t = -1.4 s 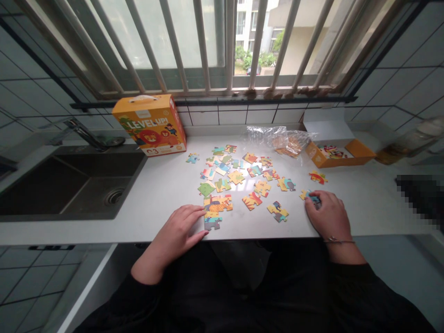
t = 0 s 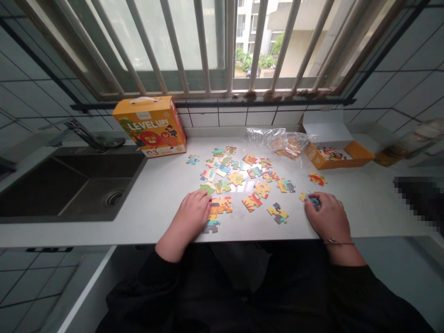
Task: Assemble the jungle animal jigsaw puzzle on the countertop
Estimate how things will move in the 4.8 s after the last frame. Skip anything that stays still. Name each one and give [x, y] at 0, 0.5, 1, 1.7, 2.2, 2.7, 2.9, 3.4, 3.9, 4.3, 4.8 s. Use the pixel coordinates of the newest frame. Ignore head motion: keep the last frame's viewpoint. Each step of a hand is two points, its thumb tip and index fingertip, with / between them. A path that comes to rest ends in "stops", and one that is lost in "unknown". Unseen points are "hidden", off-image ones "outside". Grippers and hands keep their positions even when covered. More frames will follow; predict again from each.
yellow, teal and grey edge puzzle piece: [212, 226] [212, 226] [212, 226] [212, 226] [212, 226] [212, 226] [212, 226] [212, 226] [212, 226] [212, 226] [202, 222]
joined orange animal puzzle section: [220, 206] [221, 205] [219, 202] [207, 198] [212, 202] [215, 201] [213, 201] [214, 201] [211, 202] stops
green puzzle piece: [206, 190] [195, 180] stops
green and yellow leafy puzzle piece: [223, 187] [223, 187] [223, 187] [223, 187] [223, 187] [223, 187] [223, 187] [223, 187] [222, 182] [218, 176] [213, 168]
left hand: [211, 204]/[214, 198] [213, 201]/[214, 189] [217, 217]/[223, 202] [207, 210]/[204, 193] [208, 213]/[211, 199] [215, 212]/[213, 199] [214, 215]/[213, 204] [214, 219]/[217, 208] [221, 201]/[229, 196] [217, 179]/[222, 177] [206, 217]/[212, 201]
right hand: [308, 201]/[310, 198] [309, 199]/[310, 198] [333, 197]/[324, 196] [312, 200]/[315, 196] [311, 199]/[314, 200] [327, 202]/[320, 202] [321, 202]/[318, 199] [317, 206]/[313, 201] [302, 192]/[297, 187] [284, 159]/[279, 156] [294, 160]/[290, 158]

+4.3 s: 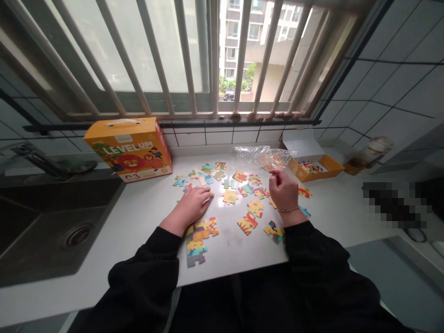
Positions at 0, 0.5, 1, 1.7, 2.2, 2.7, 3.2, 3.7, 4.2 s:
yellow, teal and grey edge puzzle piece: [196, 255] [196, 256] [212, 238] stops
joined orange animal puzzle section: [203, 230] [205, 231] [218, 216] [214, 215] stops
tiger-striped puzzle piece: [247, 224] [247, 224] [247, 224] [247, 224] [247, 224] [247, 224] [247, 230] [285, 213] [291, 210]
green and yellow leafy puzzle piece: [211, 198] [205, 190] stops
left hand: [210, 201]/[214, 198] [202, 249]/[207, 228] [218, 250]/[222, 219] [199, 188]/[192, 199] [201, 194]/[196, 200] [212, 209]/[207, 209] [212, 212]/[208, 212] [206, 201]/[203, 206] [202, 194]/[198, 201]
right hand: [275, 176]/[270, 173] [283, 176]/[280, 174] [281, 177]/[277, 176] [278, 179]/[274, 177] [274, 180]/[271, 180] [243, 231]/[248, 217] [251, 237]/[250, 221] [283, 222]/[290, 209] [287, 219]/[297, 209]

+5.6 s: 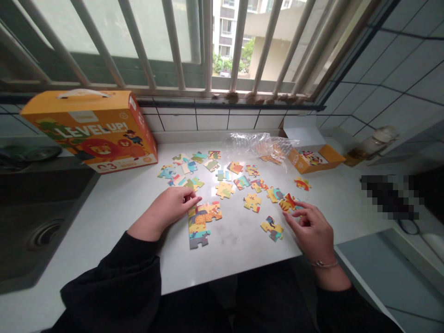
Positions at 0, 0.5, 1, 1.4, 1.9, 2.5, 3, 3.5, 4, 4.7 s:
tiger-striped puzzle piece: [288, 203] [323, 197] [304, 199] hidden hidden hidden [306, 202] stops
orange and yellow patterned puzzle piece: [251, 170] [251, 170] [251, 170] [251, 170] [250, 170] [250, 170] [249, 197] [223, 215] stops
left hand: [201, 199]/[192, 205] [200, 200]/[194, 205] [200, 198]/[194, 204] [199, 199]/[194, 205] [202, 205]/[195, 208] [206, 215]/[202, 205] [205, 223]/[203, 212] [205, 225]/[203, 213] [201, 205]/[198, 203] [163, 185]/[167, 186]
right hand: [287, 213]/[295, 219] [320, 199]/[329, 205] [302, 203]/[310, 208] [266, 178]/[270, 175] [255, 174]/[257, 168] [256, 175]/[256, 170] [246, 200]/[247, 196] [229, 224]/[226, 219] [230, 223]/[227, 221] [232, 227]/[219, 216]

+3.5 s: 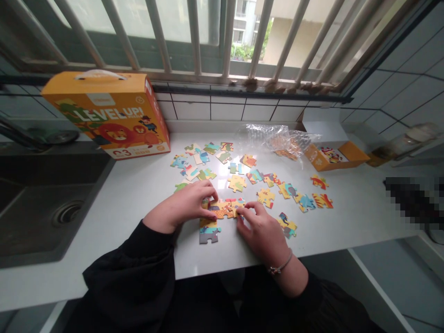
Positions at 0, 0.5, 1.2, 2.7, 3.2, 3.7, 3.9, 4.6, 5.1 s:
yellow, teal and grey puzzle piece: [287, 190] [287, 190] [287, 190] [287, 190] [287, 190] [289, 188] [288, 188] [245, 221] [228, 230]
left hand: [217, 216]/[215, 204] [214, 196]/[211, 194] [176, 174]/[180, 175] [196, 183]/[198, 184] [199, 185]/[201, 187] [198, 186]/[202, 187] [198, 186]/[202, 188] [198, 187]/[203, 189] [200, 189]/[204, 191]
right hand: [241, 216]/[238, 212] [242, 216]/[239, 214] [243, 220]/[231, 208] [235, 217]/[229, 206] [244, 215]/[238, 201] [285, 194]/[289, 178] [285, 194]/[287, 177] [248, 221]/[247, 207] [235, 229]/[232, 220]

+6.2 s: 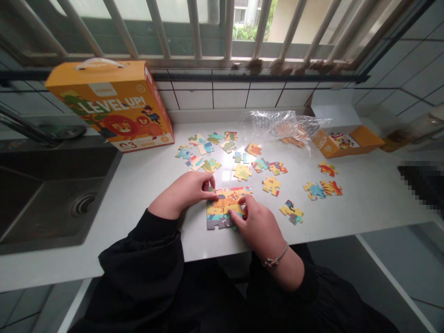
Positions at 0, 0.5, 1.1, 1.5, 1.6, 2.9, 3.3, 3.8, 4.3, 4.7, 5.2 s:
blue and yellow puzzle piece: [315, 191] [315, 191] [315, 191] [315, 191] [315, 191] [315, 191] [315, 191] [315, 191] [314, 190] [308, 188] [295, 192]
yellow puzzle piece with dark figure: [292, 212] [292, 212] [292, 211] [289, 210] [289, 209] [258, 215] [251, 212] stops
right hand: [233, 211]/[239, 207] [232, 211]/[237, 209] [290, 218]/[295, 209] [292, 219]/[297, 206] [291, 218]/[298, 204] [261, 227]/[257, 217] [253, 226]/[248, 218] [254, 223]/[250, 210] [307, 197]/[318, 189] [305, 195]/[312, 192] [302, 199]/[306, 196]

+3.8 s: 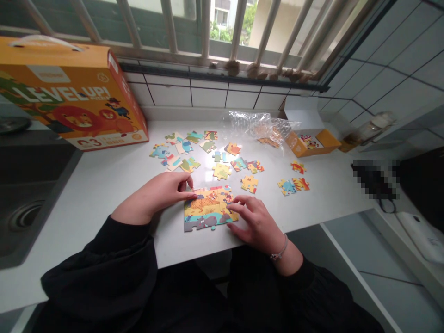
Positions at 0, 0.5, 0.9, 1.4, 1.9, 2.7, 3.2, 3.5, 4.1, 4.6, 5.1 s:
blue and yellow puzzle piece: [287, 187] [286, 187] [281, 186] [271, 190] [271, 186] stops
left hand: [197, 196]/[190, 192] [196, 195]/[190, 192] [197, 194]/[190, 192] [194, 203]/[189, 192] [195, 201]/[189, 193] [165, 173]/[178, 169] [171, 170]/[173, 167] [172, 171]/[175, 170] [171, 174]/[173, 173] [169, 176]/[169, 180] [170, 177]/[172, 174]
right hand: [232, 222]/[228, 210] [280, 194]/[290, 187] [279, 193]/[285, 190] [276, 197]/[280, 193] [270, 194]/[276, 188] [273, 194]/[275, 189] unknown

